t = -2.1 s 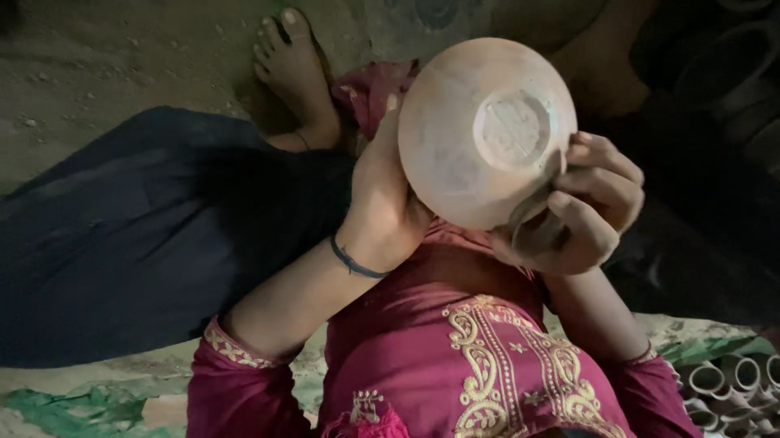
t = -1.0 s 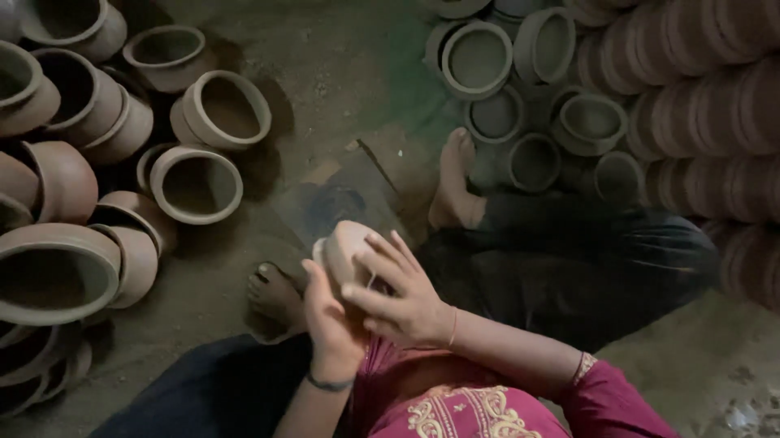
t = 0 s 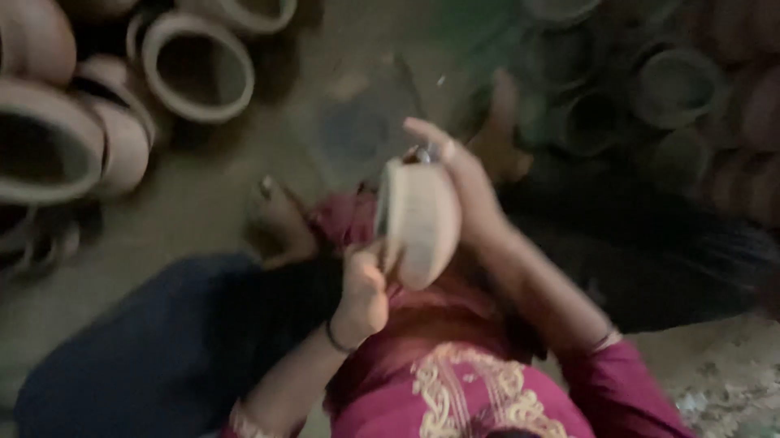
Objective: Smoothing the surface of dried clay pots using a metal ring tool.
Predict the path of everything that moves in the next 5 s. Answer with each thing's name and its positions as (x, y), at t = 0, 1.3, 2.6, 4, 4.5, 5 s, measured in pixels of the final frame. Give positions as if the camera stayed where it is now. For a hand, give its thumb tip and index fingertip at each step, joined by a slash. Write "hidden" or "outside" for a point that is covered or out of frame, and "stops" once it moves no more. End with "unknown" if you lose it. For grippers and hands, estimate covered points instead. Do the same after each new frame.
small pale clay pot: (418, 223) (415, 258) (390, 245) stops
metal ring tool: (420, 156) (450, 259) (426, 215) (427, 191) (441, 214) (438, 216)
left hand: (354, 254)/(394, 234) (456, 327)/(432, 298) (378, 273)/(428, 258) (367, 293)/(437, 253) (387, 287)/(428, 271) (384, 288)/(429, 276)
right hand: (430, 163)/(409, 138) (441, 285)/(430, 234) (399, 230)/(411, 196) (408, 209)/(421, 183) (416, 237)/(436, 210) (401, 242)/(431, 206)

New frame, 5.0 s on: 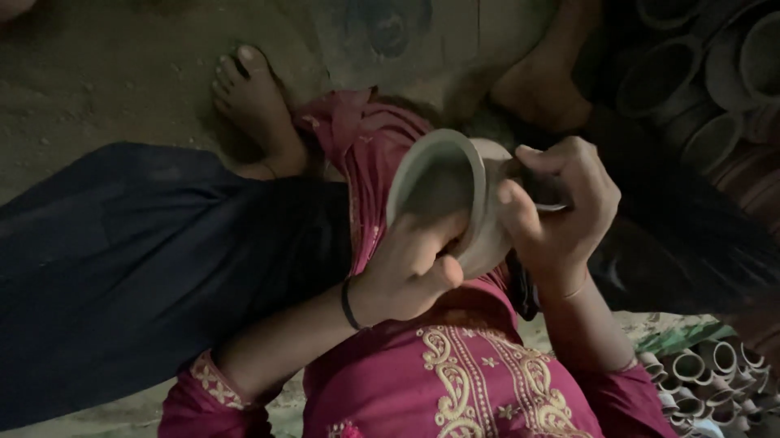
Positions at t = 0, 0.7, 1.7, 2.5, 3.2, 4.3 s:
small pale clay pot: (451, 203) (482, 218) (451, 198) (460, 218) (463, 214) (439, 191)
metal ring tool: (542, 190) (511, 149) (495, 236) (536, 169) (485, 263) (454, 296)
left hand: (452, 260)/(468, 241) (491, 294)/(459, 293) (457, 199)/(482, 236) (478, 264)/(458, 277) (447, 219)/(443, 256) (430, 158)/(473, 171)
right hand: (485, 207)/(527, 170) (530, 130)/(496, 150) (457, 239)/(496, 195) (509, 166)/(514, 153) (454, 279)/(499, 235) (451, 277)/(477, 270)

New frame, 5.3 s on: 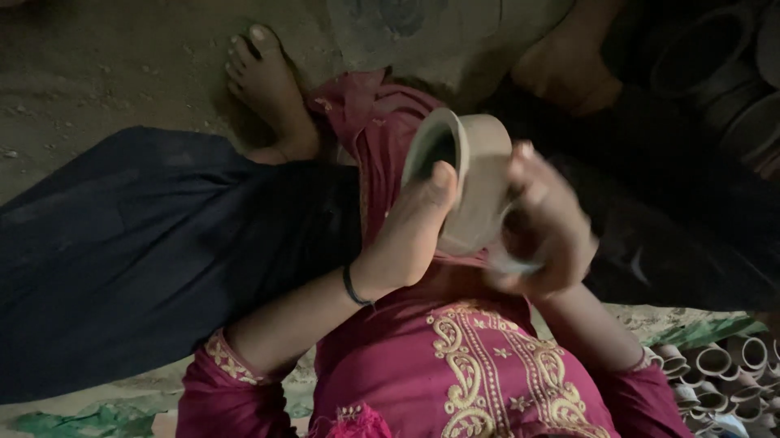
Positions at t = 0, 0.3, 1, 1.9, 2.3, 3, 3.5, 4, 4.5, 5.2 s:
small pale clay pot: (458, 180) (459, 194) (464, 188) (456, 192) (462, 193) (467, 179) (453, 194) (491, 200) (469, 182) (483, 180)
metal ring tool: (517, 241) (516, 172) (464, 272) (507, 231) (503, 256) (462, 255) (482, 253) (538, 142) (524, 230) (574, 194)
left hand: (448, 176)/(462, 213) (453, 224)/(426, 249) (459, 218)/(449, 242) (460, 236)/(434, 246) (462, 231)/(459, 249) (430, 162)/(475, 176) (441, 188)/(450, 209) (507, 231)/(487, 232) (469, 178)/(464, 212) (497, 206)/(476, 223)
right hand: (493, 239)/(528, 183) (482, 190)/(506, 137) (446, 259)/(476, 216) (467, 229)/(505, 179) (468, 249)/(500, 197) (449, 238)/(481, 194) (470, 231)/(495, 194) (537, 147)/(524, 129) (474, 226)/(539, 171) (553, 191)/(558, 141)

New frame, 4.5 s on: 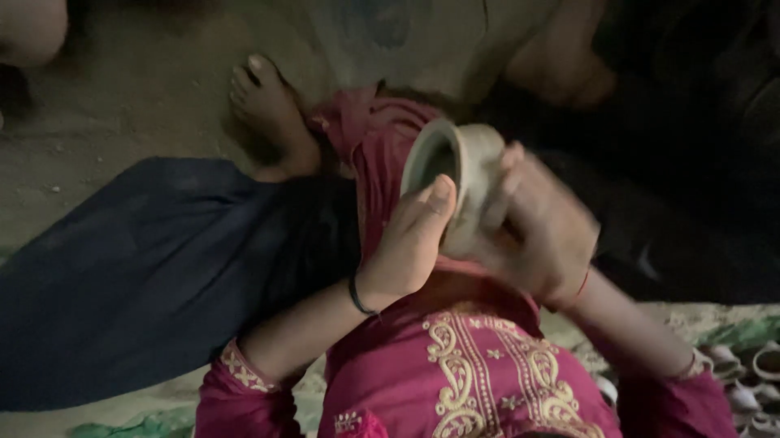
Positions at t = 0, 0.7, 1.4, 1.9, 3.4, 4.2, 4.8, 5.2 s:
small pale clay pot: (453, 186) (470, 184) (390, 40) (417, 16) (414, 3) outside outside outside
metal ring tool: (502, 225) (546, 185) hidden hidden hidden hidden (597, 18) (589, 16)
left hand: (449, 182)/(455, 216) (484, 206)/(470, 226) (445, 84)/(440, 77) (437, 80)/(431, 86) (470, 46)/(463, 12) (467, 38)/(467, 29) unknown
right hand: (456, 226)/(506, 166) (524, 185)/(525, 137) outside (381, 8)/outside outside (481, 4)/outside (636, 2)/outside outside

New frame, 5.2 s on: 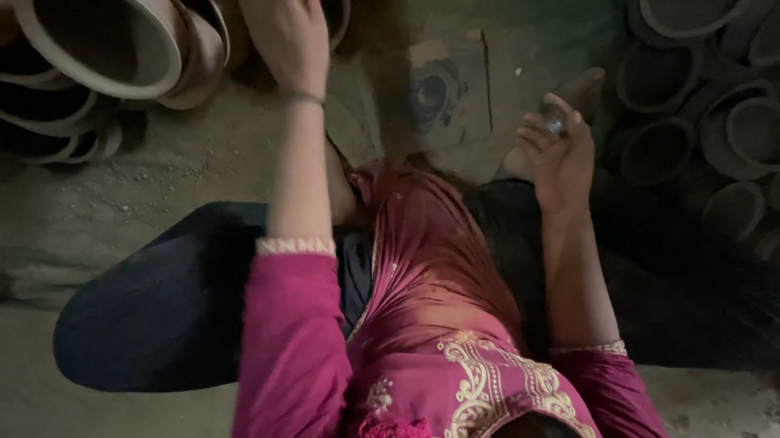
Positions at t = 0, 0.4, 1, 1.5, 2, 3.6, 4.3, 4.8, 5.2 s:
small pale clay pot: (377, 49) (340, 17) stops
metal ring tool: (553, 123) (558, 100) (348, 100) hidden hidden (362, 90) (495, 120) (506, 116) (509, 117)
reddish clay pot with pale rim: hidden hidden (284, 102) (301, 122) (287, 126) (190, 28) (128, 54) stops
right hand: (580, 112)/(553, 98) (584, 103)/(547, 92) (363, 79)/(332, 80) (361, 83)/(319, 89) (345, 98)/(336, 101) (369, 68)/(355, 69) (518, 108)/(482, 112) (535, 104)/(495, 102) (541, 109)/(502, 103)

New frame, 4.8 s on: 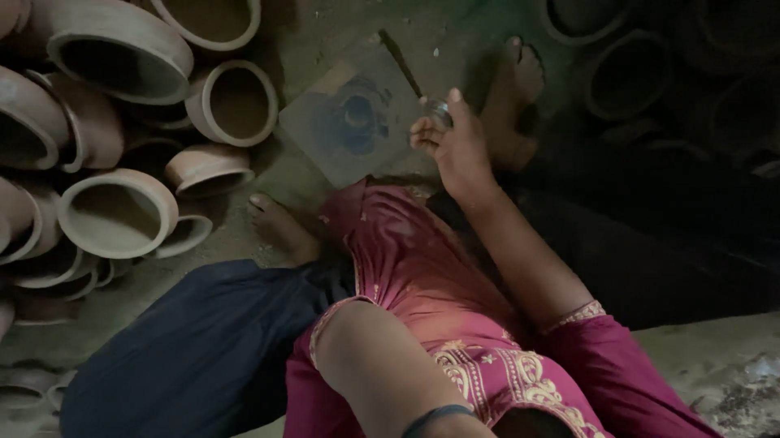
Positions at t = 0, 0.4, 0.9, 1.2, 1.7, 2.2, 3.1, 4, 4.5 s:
metal ring tool: (439, 113) (446, 109) (471, 97) (482, 102) (505, 113) (440, 267) (441, 267) (442, 213) (417, 265)
pinkish-grey clay pot: hidden hidden hidden hidden (427, 155) (390, 251) (400, 261) (392, 218) (413, 250)
right hand: (457, 91)/(425, 103) (468, 90)/(436, 98) (492, 74)/(477, 73) unknown

